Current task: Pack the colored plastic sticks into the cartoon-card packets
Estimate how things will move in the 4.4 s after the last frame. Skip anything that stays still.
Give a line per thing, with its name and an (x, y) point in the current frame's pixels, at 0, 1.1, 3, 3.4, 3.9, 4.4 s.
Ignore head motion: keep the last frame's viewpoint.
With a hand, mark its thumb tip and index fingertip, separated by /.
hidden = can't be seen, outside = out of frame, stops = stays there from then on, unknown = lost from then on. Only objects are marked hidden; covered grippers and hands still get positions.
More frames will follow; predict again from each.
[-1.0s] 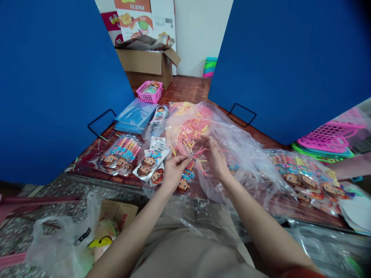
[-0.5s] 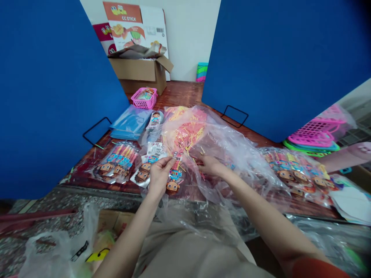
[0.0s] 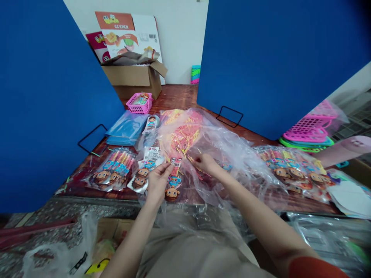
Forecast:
clear cartoon-card packet: (174, 180) (187, 185) hidden (115, 166) stops
bunch of pink and yellow sticks: (176, 169) (189, 173) hidden hidden hidden hidden
left hand: (175, 165)/(173, 164) (189, 165)/(187, 164) unknown
right hand: (193, 162)/(196, 166) (193, 154)/(193, 145) (171, 168)/(172, 168) (158, 161)/(160, 156) (157, 154)/(161, 151) (154, 156)/(155, 157)

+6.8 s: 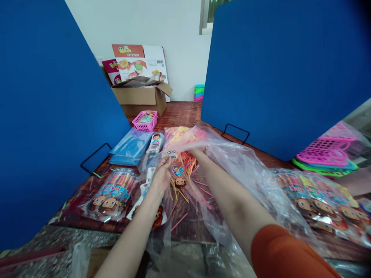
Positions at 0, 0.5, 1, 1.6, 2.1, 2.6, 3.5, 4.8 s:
clear cartoon-card packet: (177, 170) (176, 170) (177, 172) (205, 214) (197, 227) (195, 224) (190, 218) (199, 219)
bunch of pink and yellow sticks: hidden hidden hidden hidden hidden (202, 169) (214, 176) (221, 178)
left hand: (174, 158)/(170, 158) (172, 158)/(169, 158) (173, 159)/(170, 160) (199, 196)/(196, 194) (199, 202)/(196, 203) unknown

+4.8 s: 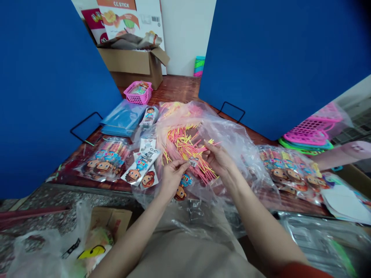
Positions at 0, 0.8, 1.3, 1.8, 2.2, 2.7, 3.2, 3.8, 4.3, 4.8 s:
clear cartoon-card packet: (185, 181) (185, 180) (186, 180) (185, 177) (179, 179) (179, 179) (174, 172) (102, 160) (104, 156) (104, 156)
bunch of pink and yellow sticks: (208, 146) (206, 151) (201, 151) (190, 163) (185, 167) (186, 166) (182, 162) (113, 149) hidden hidden
left hand: (191, 164)/(189, 163) (189, 165)/(189, 164) (190, 164)/(189, 162) (190, 159)/(188, 157) (187, 159)/(186, 158) (192, 172)/(189, 167) (187, 167)/(183, 167) (112, 152)/(105, 153) (132, 151)/(132, 150) (141, 152)/(136, 151)
right hand: (204, 142)/(209, 144) (197, 146)/(204, 149) (196, 149)/(198, 149) (196, 149)/(188, 150) (191, 157)/(188, 150) (189, 153)/(190, 158) (180, 161)/(184, 147) (186, 157)/(186, 155) (191, 149)/(189, 148) (203, 147)/(201, 148)

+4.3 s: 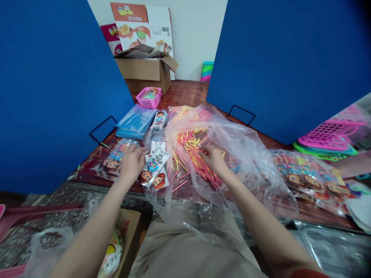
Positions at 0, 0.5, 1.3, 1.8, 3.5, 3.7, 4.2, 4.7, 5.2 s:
clear cartoon-card packet: (153, 166) (154, 164) (158, 166) (180, 176) (195, 175) (195, 173) (193, 174) (195, 178) (193, 172)
bunch of pink and yellow sticks: hidden hidden (197, 143) (211, 143) (202, 149) (199, 159) (195, 165) (197, 170) (195, 165)
left hand: (145, 153)/(145, 152) (152, 154)/(147, 153) (161, 153)/(155, 154) (182, 161)/(179, 165) (197, 161)/(195, 159) (197, 160)/(195, 157) (197, 160)/(194, 159) (202, 171)/(198, 166) (202, 171)/(199, 169)
right hand: (201, 152)/(199, 151) (213, 150)/(211, 150) (198, 148)/(199, 151) (207, 143)/(213, 149) (208, 142)/(198, 150) (204, 145)/(195, 148) (200, 156)/(197, 155) (197, 161)/(200, 163) (195, 163)/(197, 147)

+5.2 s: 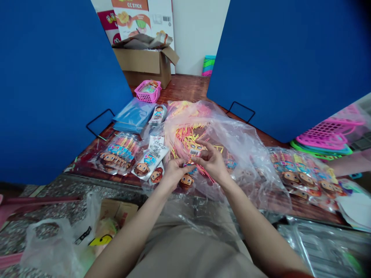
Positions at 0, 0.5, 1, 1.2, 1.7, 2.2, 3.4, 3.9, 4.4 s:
clear cartoon-card packet: (190, 167) (171, 162) (158, 166) (161, 167) (176, 169) (182, 172) (187, 174) stops
bunch of pink and yellow sticks: (192, 160) (173, 155) (162, 156) (165, 159) (179, 160) (186, 164) (191, 167) stops
left hand: (199, 166)/(196, 164) (178, 160)/(173, 161) (163, 162)/(161, 162) (164, 161)/(161, 161) (178, 161)/(174, 161) (187, 162)/(184, 164) (190, 165)/(187, 165) (188, 165)/(185, 165) (187, 164)/(186, 166)
right hand: (192, 157)/(195, 142) (196, 146)/(194, 146) (162, 157)/(169, 160) (174, 152)/(177, 157) unknown

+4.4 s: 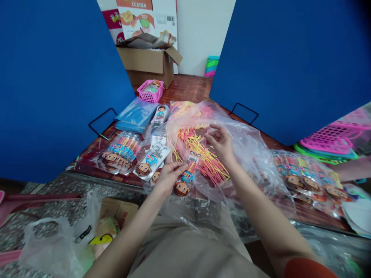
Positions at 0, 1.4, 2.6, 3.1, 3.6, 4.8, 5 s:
clear cartoon-card packet: (187, 175) (191, 178) (124, 146) (123, 151) stops
clear cartoon-card packet: (151, 160) (151, 160) (151, 160) (159, 162) (177, 173) (182, 175) (184, 175)
bunch of pink and yellow sticks: (191, 167) (196, 168) (128, 139) hidden hidden hidden hidden
bunch of pink and yellow sticks: hidden hidden hidden hidden (198, 141) (207, 143) (217, 139)
left hand: (190, 165)/(188, 167) (196, 167)/(193, 167) (126, 147)/(127, 144) (166, 149)/(163, 151) (179, 159)/(178, 163) (185, 161)/(182, 163) (188, 161)/(185, 163)
right hand: (206, 135)/(208, 128) (198, 155)/(199, 159) (164, 151)/(166, 148) (174, 149)/(175, 152) (201, 146)/(204, 150) (204, 144)/(209, 149) (211, 139)/(211, 146)

